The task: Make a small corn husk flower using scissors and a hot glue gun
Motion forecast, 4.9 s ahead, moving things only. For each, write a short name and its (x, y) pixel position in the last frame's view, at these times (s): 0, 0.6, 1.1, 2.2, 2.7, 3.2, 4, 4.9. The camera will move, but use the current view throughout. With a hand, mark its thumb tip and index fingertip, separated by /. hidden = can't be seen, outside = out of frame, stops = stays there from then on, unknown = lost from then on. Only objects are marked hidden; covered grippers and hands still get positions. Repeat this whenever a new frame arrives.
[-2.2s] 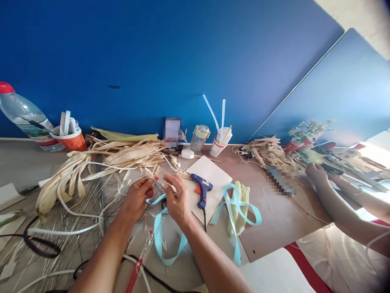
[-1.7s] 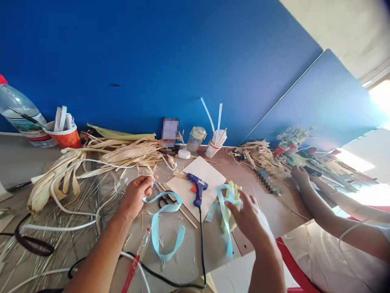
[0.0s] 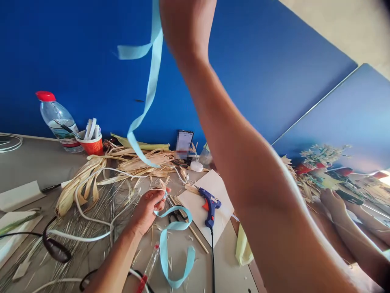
small corn husk flower: (163, 186) (164, 185) (168, 187) (168, 186) (167, 186) (171, 189) stops
left hand: (166, 191)/(167, 195) (167, 191)/(167, 193) (172, 193)/(172, 192) (175, 195)/(168, 198) (172, 192)/(168, 196) (175, 196)/(171, 200) stops

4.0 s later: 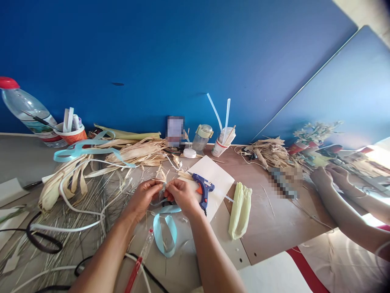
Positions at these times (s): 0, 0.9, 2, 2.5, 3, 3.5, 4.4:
small corn husk flower: (162, 177) (159, 177) (155, 176) (154, 176) (156, 177) (138, 172) (148, 174)
blue hot glue gun: (204, 186) (204, 186) (204, 184) (213, 178) (192, 179) (208, 169) hidden
left hand: (166, 186)/(165, 186) (165, 184)/(162, 187) (157, 181)/(154, 185) (157, 180)/(153, 186) (164, 183)/(162, 185) (149, 175)/(144, 178) (152, 177)/(146, 184)
right hand: (165, 184)/(167, 192) (164, 183)/(165, 191) (201, 191)/(206, 195) (212, 183)/(215, 189) (189, 186)/(190, 194) (203, 178)/(203, 178) unknown

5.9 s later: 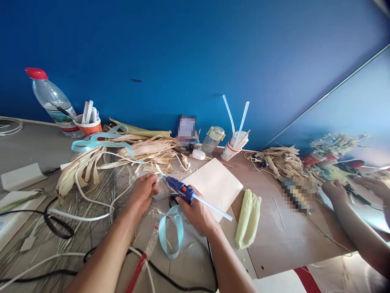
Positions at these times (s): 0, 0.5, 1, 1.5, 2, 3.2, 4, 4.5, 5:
blue hot glue gun: (182, 190) (181, 190) (181, 189) (184, 189) (182, 189) (183, 189) (196, 184) (213, 191) (214, 191)
left hand: (161, 175)/(154, 183) (162, 176)/(155, 182) (163, 175)/(159, 181) (161, 175)/(154, 182) (161, 175)/(155, 181) (162, 175)/(155, 180) (162, 175)/(155, 181) (165, 177)/(161, 182) (167, 179)/(163, 183)
right hand: (179, 197)/(182, 200) (178, 196)/(182, 200) (177, 196)/(181, 199) (180, 196)/(182, 198) (179, 196)/(181, 198) (179, 196)/(182, 199) (190, 191)/(190, 197) (218, 187)/(212, 197) (218, 187)/(210, 199)

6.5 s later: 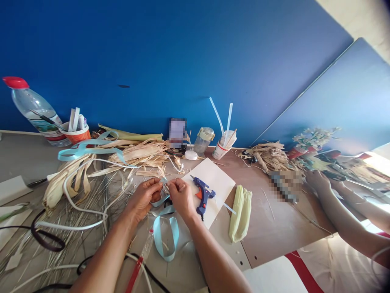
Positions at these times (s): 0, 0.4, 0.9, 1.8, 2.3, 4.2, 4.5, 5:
small corn husk flower: (161, 174) (162, 174) (161, 174) (158, 176) (165, 180) hidden (167, 185) (169, 186)
left hand: (166, 183)/(163, 185) (167, 181)/(163, 181) (166, 180)/(162, 184) (165, 180)/(159, 184) (171, 191)/(168, 193) unknown
right hand: (169, 183)/(169, 190) (169, 182)/(166, 189) (170, 182)/(167, 191) (167, 184)/(165, 189) (168, 186)/(165, 187) (175, 183)/(172, 180) (170, 192)/(170, 189) (175, 181)/(174, 190)

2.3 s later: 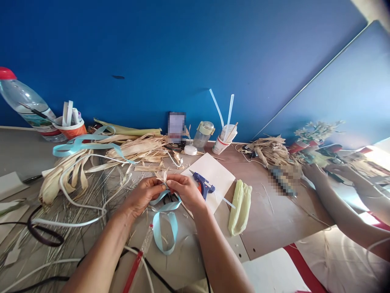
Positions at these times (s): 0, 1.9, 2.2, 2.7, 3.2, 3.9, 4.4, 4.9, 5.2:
small corn husk flower: (163, 176) hidden (166, 180) (167, 181) (169, 182) (168, 182) (168, 183) (168, 183) (162, 176)
right hand: (166, 182)/(163, 183) (174, 178)/(170, 176) (169, 188)/(168, 184) (174, 177)/(173, 186) (168, 186)/(172, 190) (168, 187)/(172, 189) (183, 174)/(178, 180) (175, 180)/(178, 185) (175, 179)/(172, 180)

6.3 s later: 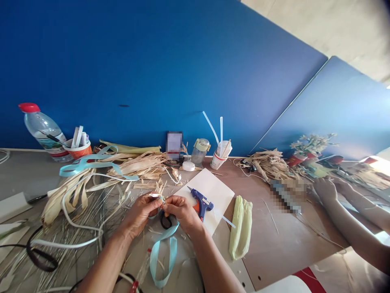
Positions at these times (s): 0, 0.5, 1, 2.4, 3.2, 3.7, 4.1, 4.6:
small corn husk flower: (160, 191) (159, 188) (161, 188) (166, 195) (172, 197) (170, 196) stops
left hand: (165, 199)/(159, 205) (164, 197)/(160, 203) (166, 197)/(166, 202) (171, 205)/(169, 211) (169, 202)/(168, 208) (171, 205)/(171, 207) stops
right hand: (162, 206)/(162, 209) (162, 202)/(163, 206) (166, 199)/(166, 204) (166, 204)/(167, 201) (169, 203)/(169, 204) (169, 201)/(169, 200) (170, 201)/(174, 200) (173, 199)/(175, 198)

